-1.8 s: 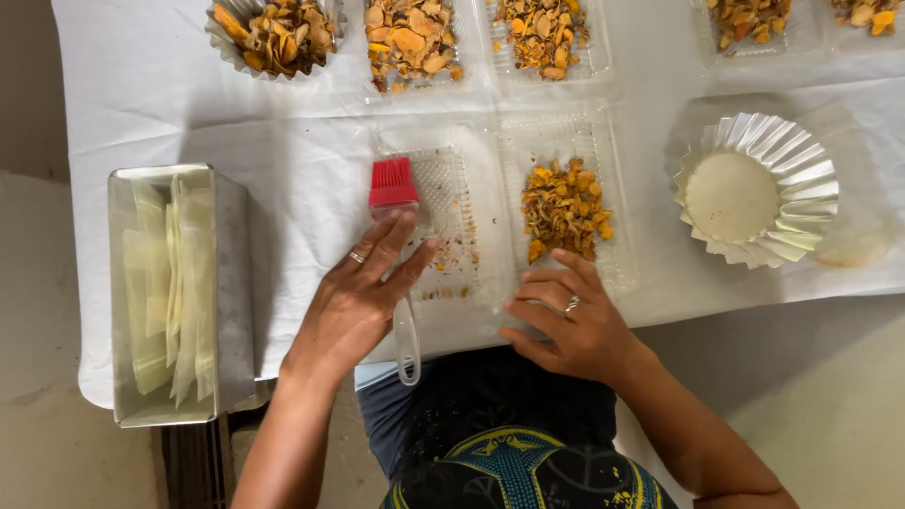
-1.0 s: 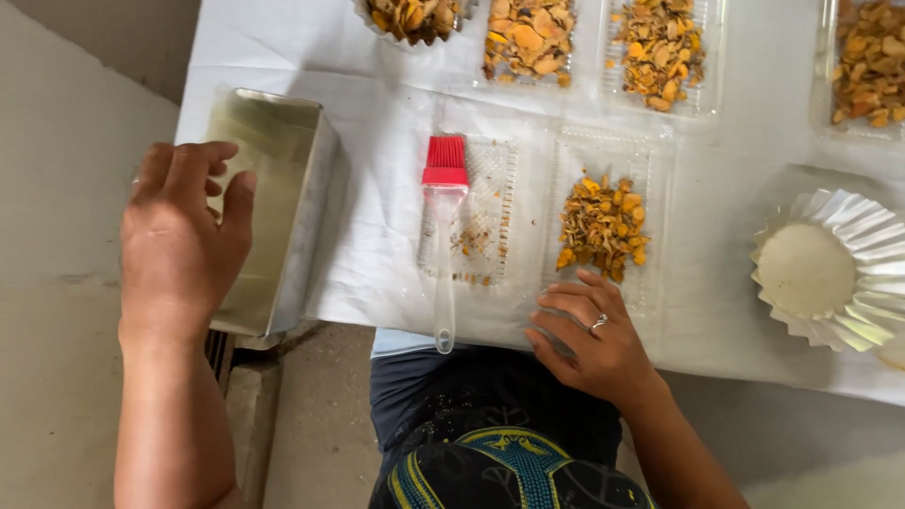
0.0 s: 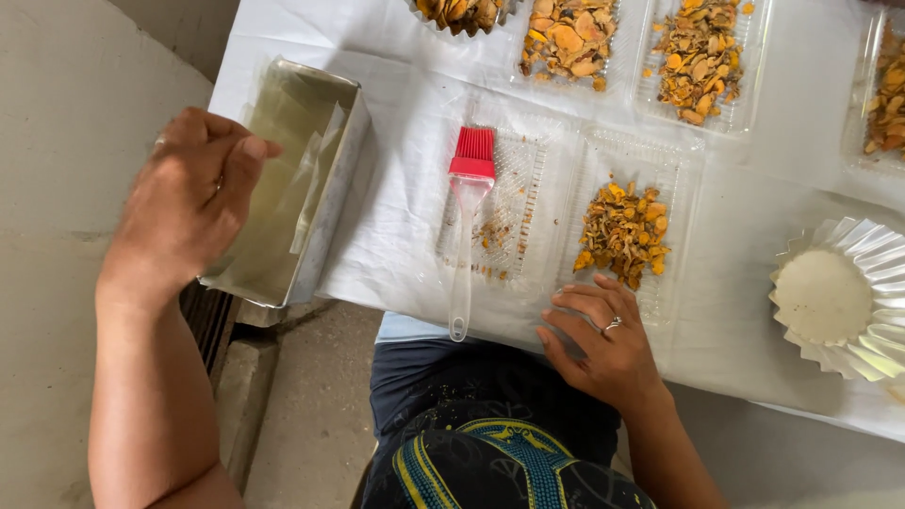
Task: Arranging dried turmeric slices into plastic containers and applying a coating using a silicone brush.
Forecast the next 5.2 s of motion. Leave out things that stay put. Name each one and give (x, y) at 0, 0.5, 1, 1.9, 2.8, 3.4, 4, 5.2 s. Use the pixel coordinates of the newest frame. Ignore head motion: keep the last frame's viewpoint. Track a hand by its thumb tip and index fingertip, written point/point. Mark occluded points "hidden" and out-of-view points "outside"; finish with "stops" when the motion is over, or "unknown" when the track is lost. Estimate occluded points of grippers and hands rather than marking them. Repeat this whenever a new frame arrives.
small clear plastic bag: hidden hidden hidden (456, 196) (623, 292) (654, 324) (633, 286) (780, 277)
left hand: (256, 149)/(276, 143) (230, 142)/(233, 121) (265, 110)/(254, 86) (418, 248)/(419, 248) (603, 315)/(612, 304) (637, 309)/(623, 323) (622, 297)/(630, 265) (601, 265)/(665, 210)
right hand: (541, 327)/(547, 319) (540, 328)/(546, 322) (540, 329)/(547, 321) (639, 333)/(662, 278) (609, 280)/(640, 238) (600, 298)/(649, 268) (600, 268)/(644, 226) (698, 292)/(838, 204)

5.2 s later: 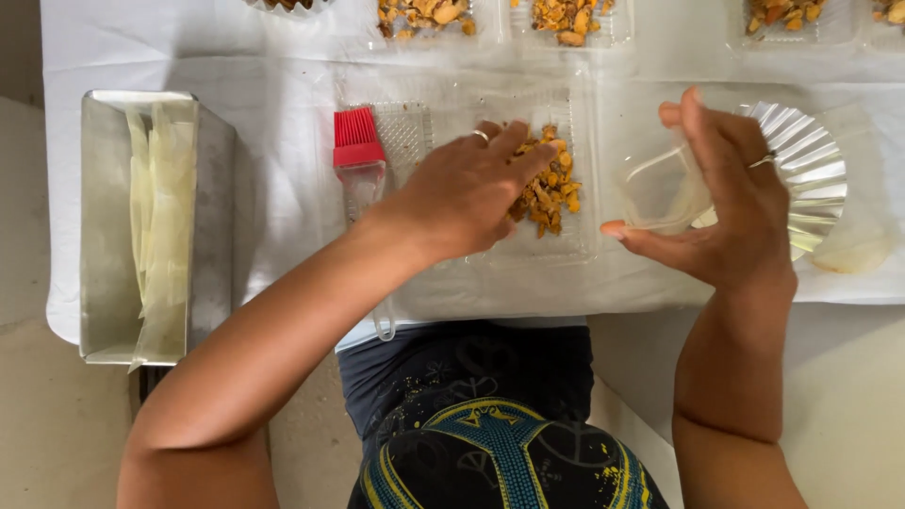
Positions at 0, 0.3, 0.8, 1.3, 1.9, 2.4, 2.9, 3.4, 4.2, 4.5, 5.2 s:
small clear plastic bag: (662, 191) (644, 187) (604, 174) (583, 170) (586, 166) (581, 171) (579, 176) (595, 178) (640, 160) (636, 158) (600, 158)
bunch of dried turmeric slices: (546, 184) (555, 184) (543, 178) (556, 172) (547, 161) (551, 163) (567, 172) (586, 182) (648, 161) (642, 161) (571, 144)
left hand: (507, 219)/(553, 146) (489, 182)/(523, 181) (504, 175)/(539, 152) (521, 172)/(556, 149) (542, 189)/(561, 146) (541, 168)/(543, 147) (551, 169)/(566, 150) (580, 207)/(595, 151) (556, 240)/(559, 137) (530, 209)/(548, 182) (573, 168)/(567, 146)
right hand: (596, 225)/(694, 101) (587, 225)/(664, 112) (570, 219)/(606, 103) (544, 219)/(585, 100) (542, 218)/(576, 94) (540, 228)/(573, 95) (539, 227)/(569, 100) (550, 213)/(615, 103) (579, 182)/(690, 67) (573, 183)/(677, 68) (537, 192)/(639, 82)

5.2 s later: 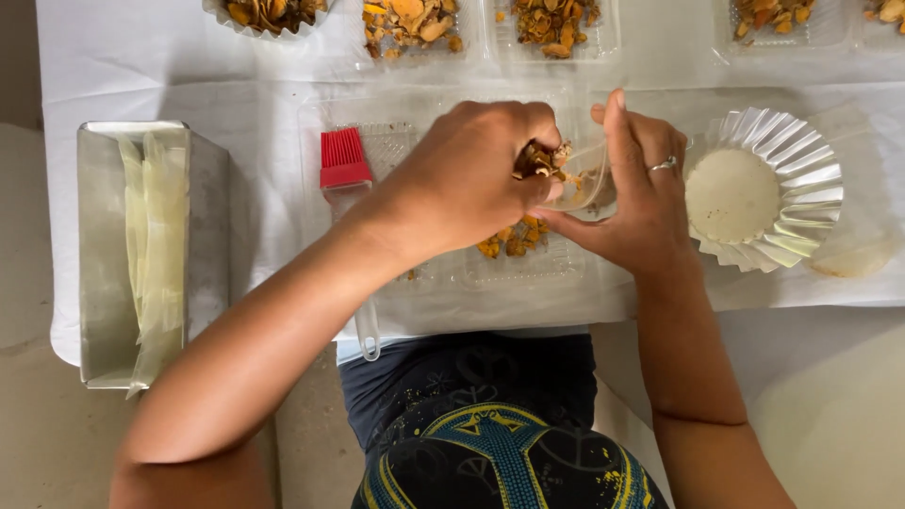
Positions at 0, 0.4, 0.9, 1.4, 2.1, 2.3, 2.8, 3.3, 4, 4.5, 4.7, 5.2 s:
small clear plastic bag: (585, 175) (584, 178) (587, 177) (611, 178) (620, 185) (636, 173) (630, 168) (628, 169) (604, 179) (594, 181) (588, 183) (586, 191)
bunch of dried turmeric slices: (552, 167) (578, 180) (579, 185) (609, 184) (622, 188) (637, 175) (633, 170) (632, 170) (606, 182) (595, 183) (588, 186) (582, 182)
left hand: (558, 187)/(552, 165) (551, 182)/(551, 155) (554, 174)/(567, 173) (602, 235)/(592, 179) (597, 203)/(615, 156) (523, 233)/(536, 161) (542, 220)/(565, 198) (547, 245)/(564, 222) (511, 236)/(534, 217) (492, 218)/(518, 225) (495, 205)/(528, 205) (559, 186)/(579, 153)
right hand: (526, 208)/(620, 101) (538, 181)/(620, 101) (529, 204)/(630, 102) (545, 207)/(677, 99) (554, 185)/(690, 95) (571, 176)/(706, 80) (570, 171)/(687, 78) (573, 171)/(683, 79) (557, 194)/(635, 97) (549, 206)/(614, 103) (543, 212)/(602, 108) (543, 223)/(581, 134)

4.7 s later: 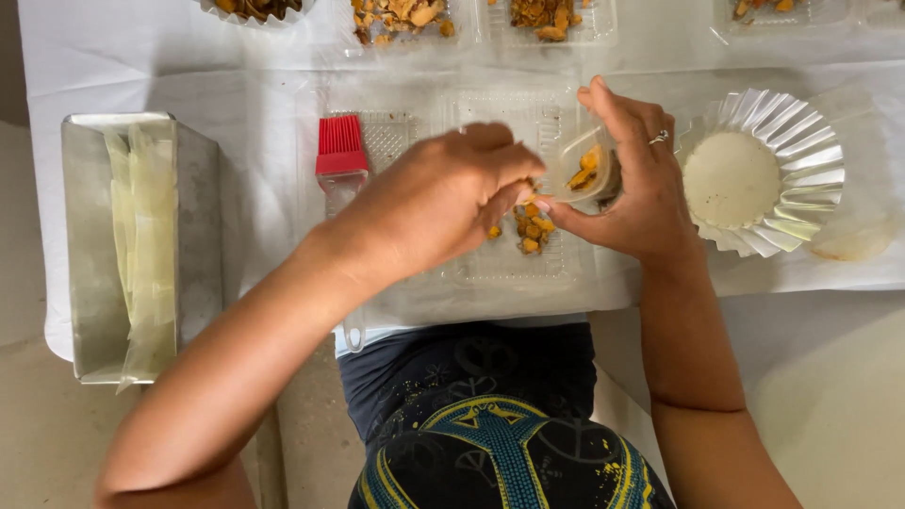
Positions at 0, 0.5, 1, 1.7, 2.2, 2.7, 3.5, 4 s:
small clear plastic bag: (585, 167) (583, 175) (580, 176) (577, 181) (609, 159) (609, 155) (606, 156) (597, 157)
bunch of dried turmeric slices: (585, 170) (579, 166) (573, 167) (574, 182) (609, 157) (610, 154) (606, 153) (597, 157)
left hand: (489, 190)/(523, 190) (555, 170)/(575, 135) (547, 172)/(569, 130) (555, 180)/(550, 132) (541, 119)/(534, 121) (542, 259)/(541, 171) (523, 199)/(543, 190) (501, 203)/(532, 194)
right hand: (540, 198)/(599, 88) (539, 209)/(578, 117) (538, 204)/(572, 108) (524, 209)/(584, 106) (552, 177)/(652, 67) (558, 172)/(645, 63) (555, 171)/(640, 67) (549, 180)/(620, 77)

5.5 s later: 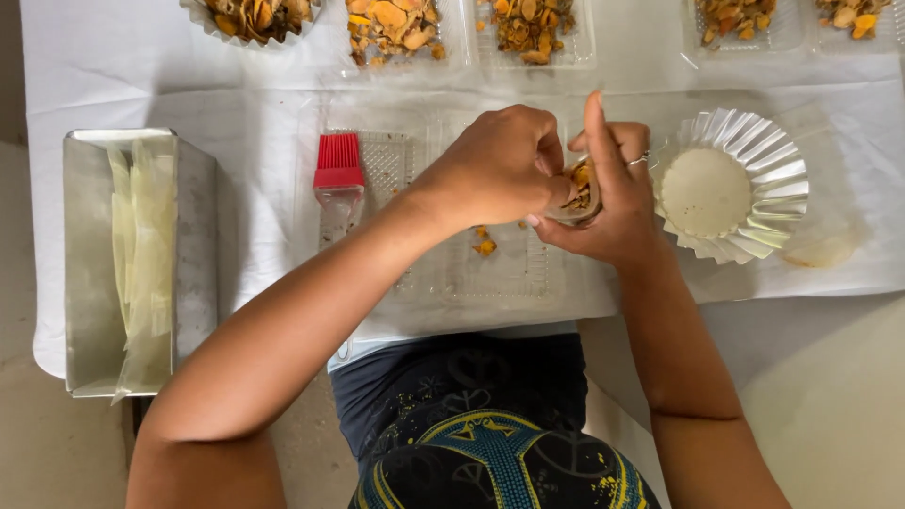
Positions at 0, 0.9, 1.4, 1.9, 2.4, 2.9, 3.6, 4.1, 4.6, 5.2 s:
small clear plastic bag: (577, 188) (598, 173) (593, 176) (595, 175) (594, 176) (583, 180) (589, 185) (593, 174) (592, 173) (585, 179)
bunch of dried turmeric slices: (577, 187) (600, 174) (594, 176) (595, 175) (594, 176) (584, 180) (588, 182) (592, 173) (590, 172) (585, 177)
left hand: (559, 191)/(553, 182) (487, 215)/(507, 169) (515, 218)/(513, 205) (493, 209)/(509, 212) (463, 236)/(493, 222) (486, 222)/(503, 226) (556, 167)/(603, 156) (493, 256)/(523, 223) (479, 237)/(510, 216) (492, 232)/(506, 237)
right hand: (526, 211)/(601, 104) (550, 188)/(638, 88) (547, 193)/(628, 90) (549, 193)/(627, 89) (549, 194)/(624, 92) (537, 203)/(611, 94) (552, 198)/(623, 98) (546, 193)/(630, 90) (546, 192)/(623, 90) (539, 199)/(608, 101)

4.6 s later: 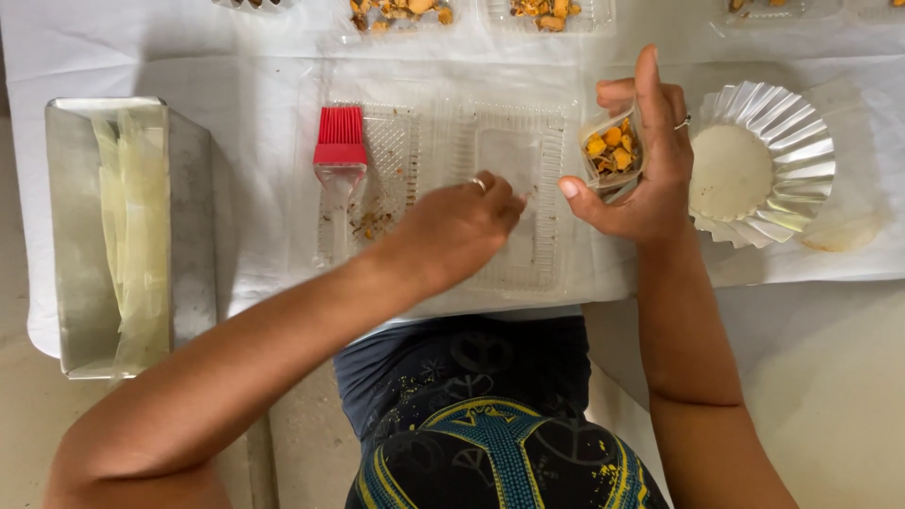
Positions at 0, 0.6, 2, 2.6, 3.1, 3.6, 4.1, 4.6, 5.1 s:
small clear plastic bag: (612, 150) (605, 156) (601, 160) (610, 178) (583, 203) (560, 202) (542, 229) (555, 259) (738, 242)
bunch of dried turmeric slices: (611, 148) (605, 155) (601, 160) (608, 178) (576, 239) (549, 229) (539, 253) (553, 275) (724, 261)
left hand: (487, 218)/(519, 195) (502, 213)/(516, 218) (542, 169)/(536, 166) (601, 224)/(600, 176) (548, 193)/(561, 199) (546, 186)/(532, 171) (538, 185)/(524, 192) (539, 255)/(504, 251) (501, 281)/(445, 271)
right hand: (561, 171)/(653, 58) (554, 178)/(635, 69) (552, 183)/(683, 65) (540, 179)/(719, 79) (606, 180)/(578, 147) (615, 160)/(589, 132) (582, 181)/(568, 161) (581, 230)/(572, 216) (855, 196)/(823, 211)

